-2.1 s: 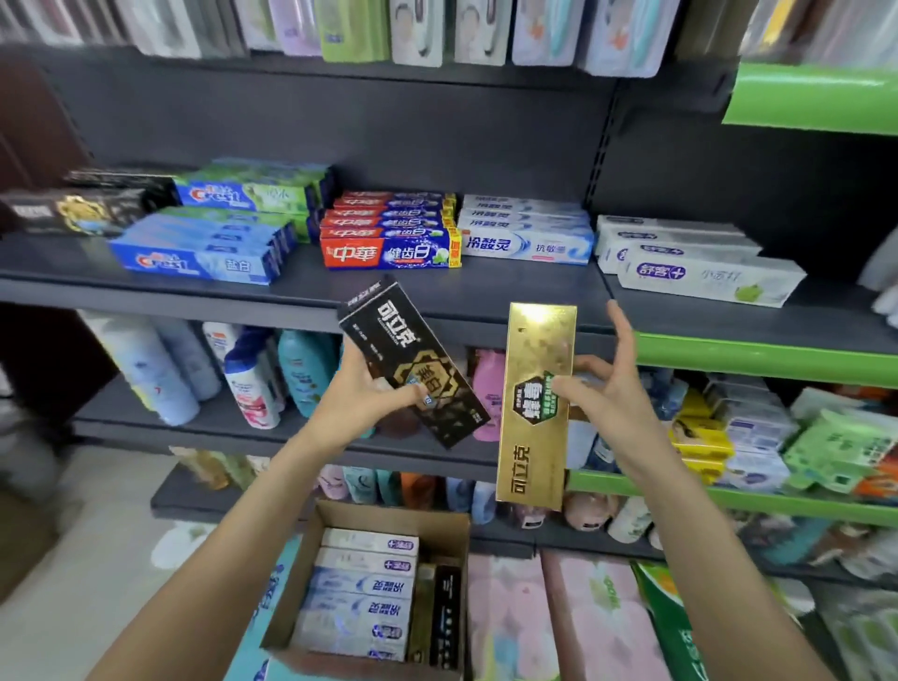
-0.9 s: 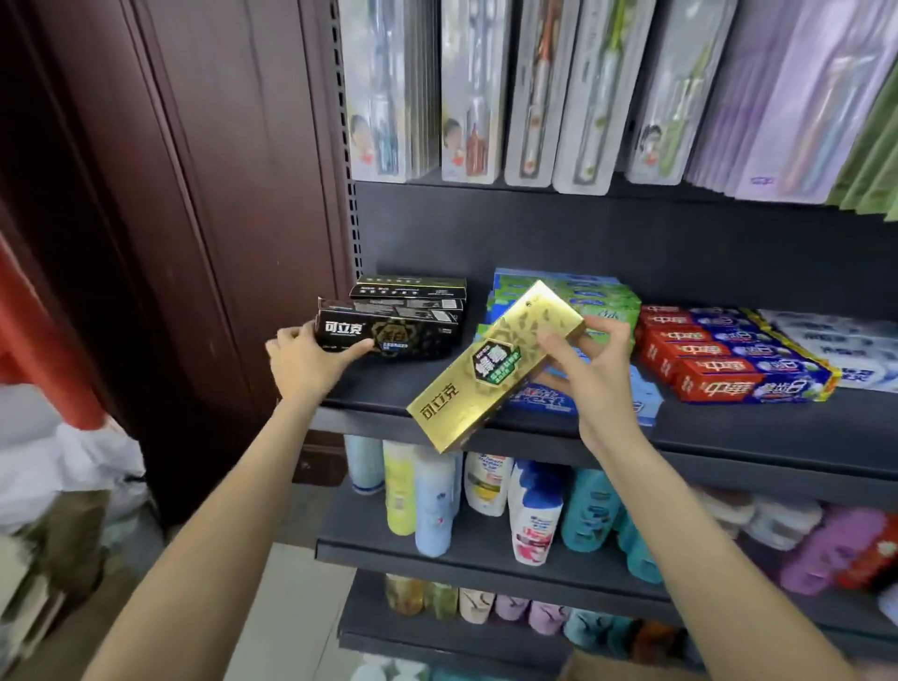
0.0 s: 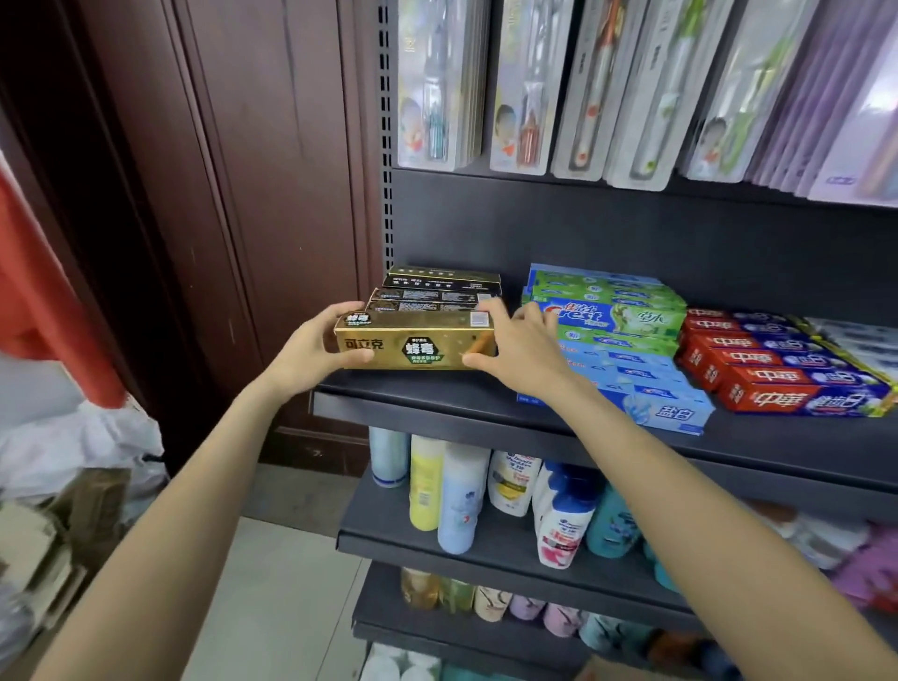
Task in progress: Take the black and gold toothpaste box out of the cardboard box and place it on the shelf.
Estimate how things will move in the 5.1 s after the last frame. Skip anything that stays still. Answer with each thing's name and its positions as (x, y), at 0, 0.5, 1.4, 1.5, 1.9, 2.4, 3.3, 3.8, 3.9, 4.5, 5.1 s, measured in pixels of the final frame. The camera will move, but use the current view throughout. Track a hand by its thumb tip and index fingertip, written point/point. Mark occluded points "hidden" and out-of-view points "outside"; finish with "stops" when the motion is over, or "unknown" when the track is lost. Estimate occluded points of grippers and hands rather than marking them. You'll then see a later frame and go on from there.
gold toothpaste box: outside outside outside outside outside outside outside outside outside (417, 322) (429, 305)
black toothpaste box: outside outside outside outside outside outside outside outside outside (568, 424) (548, 392)
left hand: (374, 357)/(368, 306) (440, 362)/(435, 341) outside outside outside outside outside outside/(666, 675) outside/(644, 643) (419, 266)/(418, 251) (400, 281)/(384, 266)
right hand: (462, 350)/(481, 298) (517, 370)/(514, 353) outside outside outside outside outside outside (808, 680)/(783, 656) (612, 324)/(617, 313) (581, 299)/(568, 292)

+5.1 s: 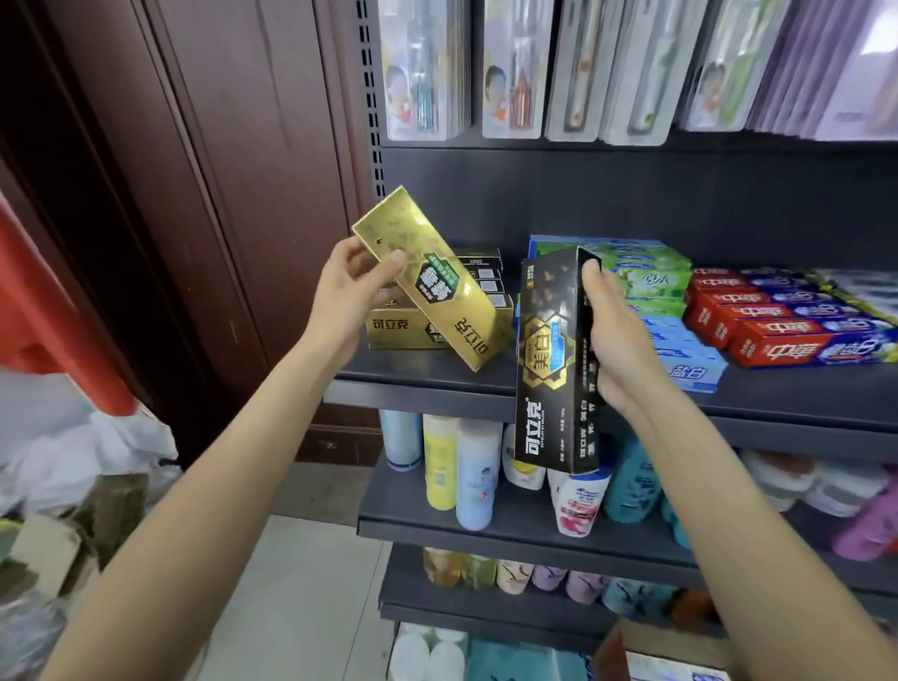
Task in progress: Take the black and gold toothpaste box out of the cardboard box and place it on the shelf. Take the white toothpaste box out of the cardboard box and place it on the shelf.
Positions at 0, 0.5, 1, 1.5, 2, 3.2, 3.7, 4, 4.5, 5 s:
gold toothpaste box: (432, 278) (415, 333) (415, 318) (415, 318) (415, 318) hidden hidden hidden hidden hidden
black toothpaste box: (558, 359) (547, 344) (535, 335) (419, 356) (432, 351) hidden hidden hidden hidden hidden
white toothpaste box with purple logo: (676, 670) (676, 670) (676, 670) (676, 670) (676, 670) (676, 670) (676, 670) (676, 670) (682, 675) outside
left hand: (400, 259)/(382, 245) (463, 314)/(482, 279) (493, 330)/(488, 293) (388, 363)/(406, 319) (400, 359)/(383, 301) outside outside/(657, 654) outside/(652, 645) outside/(654, 660) outside
right hand: (586, 261)/(572, 256) (528, 278)/(563, 251) (541, 279)/(574, 234) (495, 334)/(509, 302) (497, 355)/(497, 327) outside outside outside/(725, 668) outside/(734, 660) outside

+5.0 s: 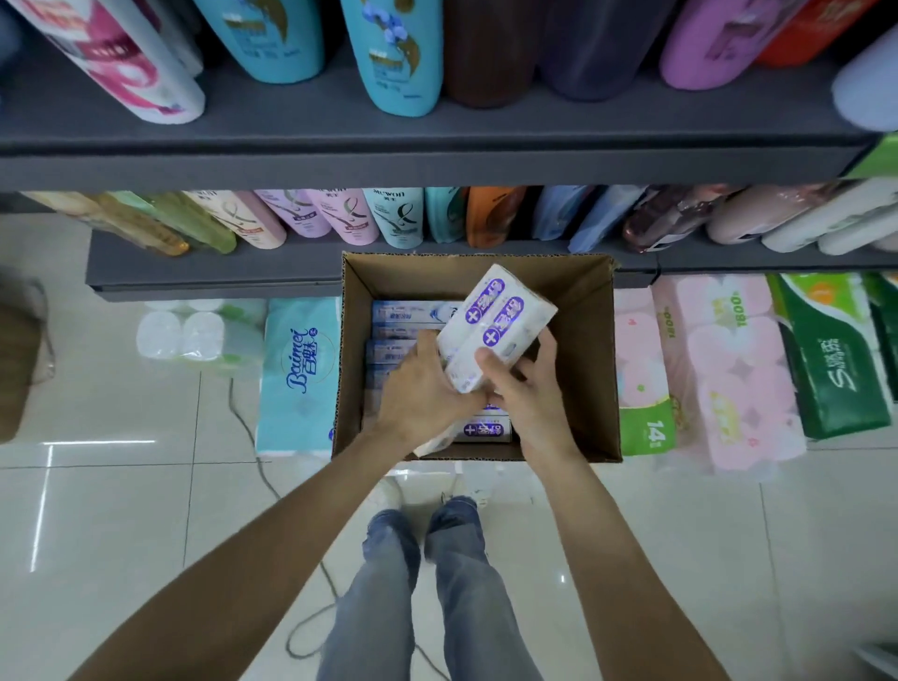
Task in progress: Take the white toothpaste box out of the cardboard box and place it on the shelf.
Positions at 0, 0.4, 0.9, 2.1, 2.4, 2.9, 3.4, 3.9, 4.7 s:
white toothpaste box with purple logo: (467, 317) (448, 323) (380, 257) hidden hidden hidden hidden hidden hidden
white toothpaste box with purple logo: (491, 348) (494, 354) (743, 391) hidden hidden hidden hidden hidden hidden
left hand: (491, 387)/(447, 351) (481, 355)/(464, 303) (340, 236)/(397, 202) unknown
right hand: (475, 357)/(518, 322) (508, 328)/(507, 322) outside/(762, 242) unknown

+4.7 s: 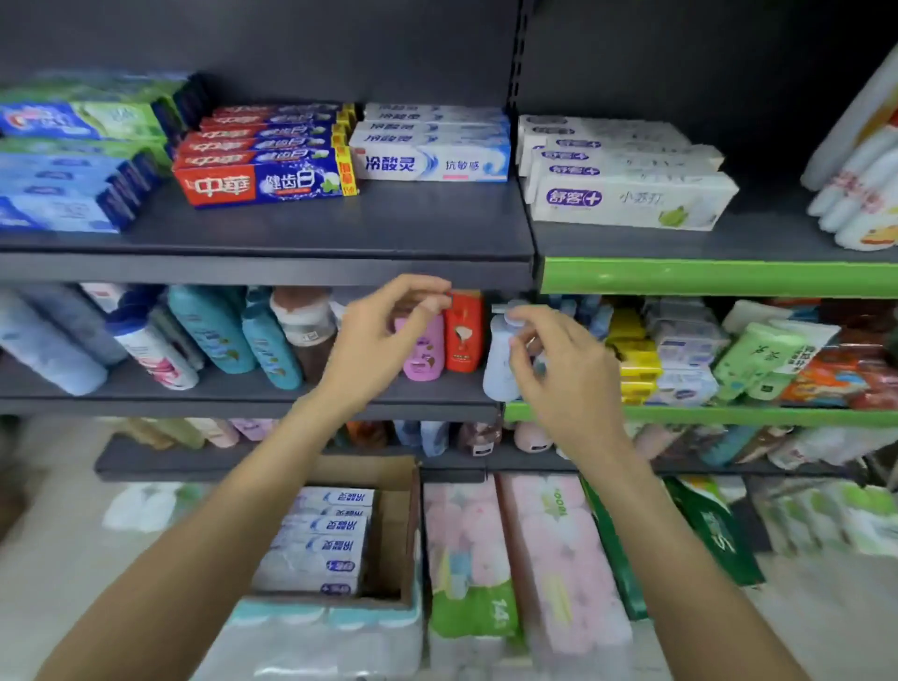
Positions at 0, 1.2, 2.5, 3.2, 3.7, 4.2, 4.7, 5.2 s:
white and blue toothpaste box: (323, 524) (326, 518) (327, 492) (215, 457) (138, 299) (226, 220) (250, 92) (413, 119)
white and blue toothpaste box: (317, 543) (330, 543) (348, 521) (339, 500) (349, 323) (432, 148) (391, 164) (391, 164)
left hand: (436, 300)/(450, 289) (325, 522)/(331, 505) (316, 505)/(327, 478) (208, 451)/(227, 444) (159, 332)/(156, 258) (218, 243)/(213, 188) (262, 154)/(225, 82) (365, 154)/(368, 140)
right hand: (519, 335)/(513, 313) (342, 540)/(362, 504) (346, 507)/(395, 490) (337, 466)/(343, 448) (312, 283)/(307, 255) (410, 154)/(384, 137) (378, 145)/(359, 122) (458, 172)/(464, 98)

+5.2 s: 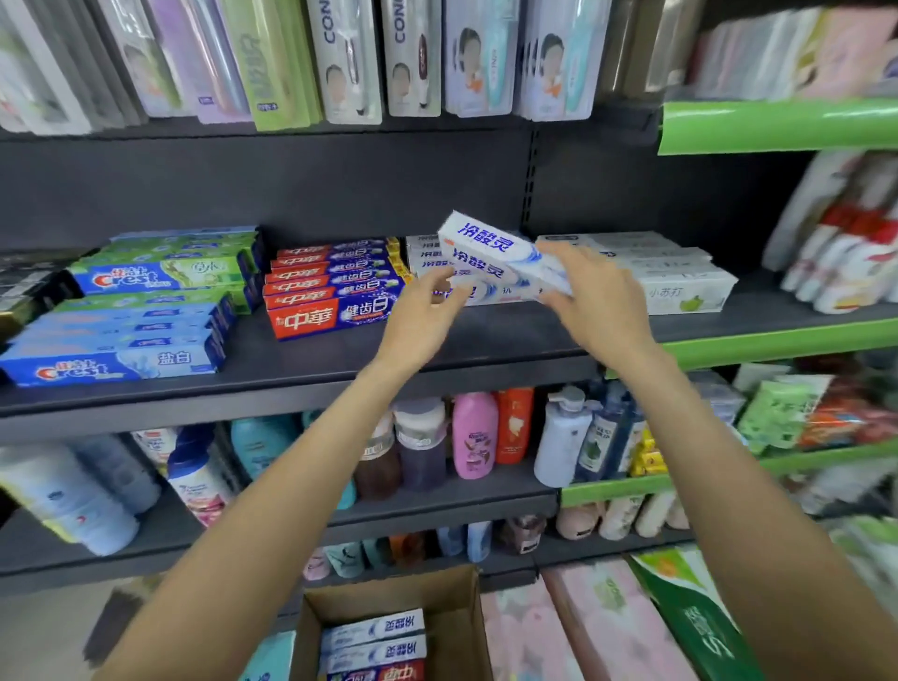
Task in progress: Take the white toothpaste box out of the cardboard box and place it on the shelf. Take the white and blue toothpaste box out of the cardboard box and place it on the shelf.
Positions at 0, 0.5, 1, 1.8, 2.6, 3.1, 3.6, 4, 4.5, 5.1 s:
white and blue toothpaste box: (502, 256) (475, 303) (485, 291) stops
white toothpaste box with purple logo: outside outside outside outside (372, 636) (365, 653) (368, 632) (354, 625) (427, 504) (592, 362)
white toothpaste box with purple logo: outside outside outside outside outside outside outside (434, 596) (529, 537) (625, 372)
left hand: (463, 285)/(453, 272) (369, 325)/(363, 286) (371, 502)/(386, 495) outside (364, 651)/(361, 621) (368, 656)/(355, 643) (366, 645)/(355, 631) (355, 613)/(362, 603) (432, 530)/(422, 486) (562, 363)/(513, 282)
right hand: (543, 291)/(542, 238) (527, 287)/(506, 274) (421, 552)/(408, 537) outside/(388, 673) (408, 658)/(433, 611) outside/(419, 667) outside/(404, 662) (452, 587)/(476, 563) (546, 478)/(556, 465) (614, 284)/(614, 282)

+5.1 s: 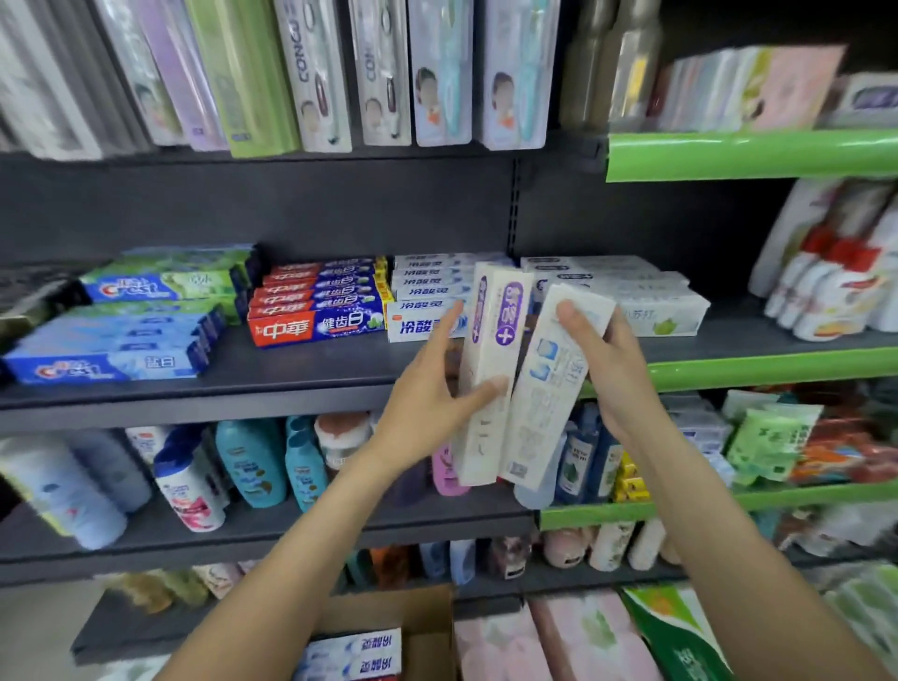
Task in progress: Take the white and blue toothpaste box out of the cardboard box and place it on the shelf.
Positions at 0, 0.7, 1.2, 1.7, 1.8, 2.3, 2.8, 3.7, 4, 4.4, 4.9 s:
white toothpaste box with purple logo: (488, 371) (465, 324) (475, 331) (497, 313) (489, 309) (489, 309) (489, 309) (523, 307) (599, 299) (658, 278) (676, 260)
white toothpaste box with purple logo: (553, 386) (559, 377) (549, 379) (571, 374) (559, 381) (516, 369) (567, 361) (659, 295) (678, 303) (629, 337) (640, 327)
left hand: (504, 377)/(464, 298) (453, 312)/(367, 316) (437, 349)/(433, 312) (473, 330)/(462, 305) (484, 336)/(475, 311) (474, 393)/(503, 327) (539, 320)/(578, 307) (497, 330)/(494, 292) (561, 328)/(562, 288) (617, 309)/(615, 270) (629, 297)/(636, 264)
right hand: (555, 303)/(561, 301) (516, 329)/(553, 330) (525, 326)/(544, 323) (561, 331)/(573, 317) (554, 332)/(565, 318) (597, 372)/(569, 333) (596, 351)/(583, 308) (657, 306)/(695, 283) (681, 311)/(753, 281) (689, 310)/(685, 268) (670, 295)/(691, 262)

